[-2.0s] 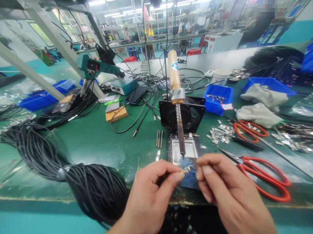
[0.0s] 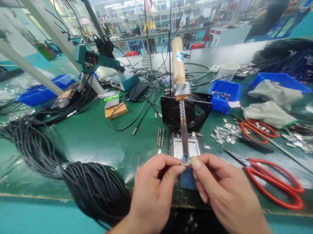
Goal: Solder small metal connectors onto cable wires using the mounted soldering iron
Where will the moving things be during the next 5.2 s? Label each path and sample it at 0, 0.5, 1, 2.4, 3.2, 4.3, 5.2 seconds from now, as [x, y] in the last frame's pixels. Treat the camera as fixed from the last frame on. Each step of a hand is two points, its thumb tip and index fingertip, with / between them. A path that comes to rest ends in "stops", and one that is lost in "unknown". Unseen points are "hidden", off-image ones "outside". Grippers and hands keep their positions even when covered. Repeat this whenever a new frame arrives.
small metal connector on cable wires: [188, 162] [188, 162] [188, 162] [187, 162] [187, 162] [187, 163] [191, 186]
left hand: [180, 164]/[185, 171] [180, 164]/[185, 171] [182, 164]/[186, 171] [181, 164]/[185, 169] [182, 164]/[184, 170] [181, 164]/[182, 172] [185, 185]/[189, 195]
right hand: [190, 158]/[191, 173] [190, 159]/[190, 172] [190, 159]/[190, 173] [191, 158]/[189, 172] [191, 160]/[187, 172] [190, 160]/[188, 171] [197, 184]/[194, 199]

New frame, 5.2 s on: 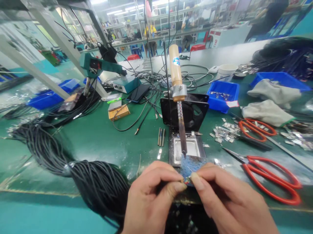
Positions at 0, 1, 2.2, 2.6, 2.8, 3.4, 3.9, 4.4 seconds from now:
small metal connector on cable wires: [188, 180] [190, 192] [189, 189] [187, 177] [186, 170] [186, 161] stops
left hand: [183, 180]/[187, 188] [178, 194]/[193, 196] [178, 191]/[185, 182] [182, 182]/[184, 187] [179, 175]/[183, 184] [180, 167]/[183, 175] [179, 165]/[183, 173] [179, 164]/[183, 171]
right hand: [193, 178]/[191, 192] [187, 184]/[192, 204] [189, 181]/[194, 203] [187, 172]/[190, 189] [185, 165]/[189, 181] [187, 156]/[189, 171] stops

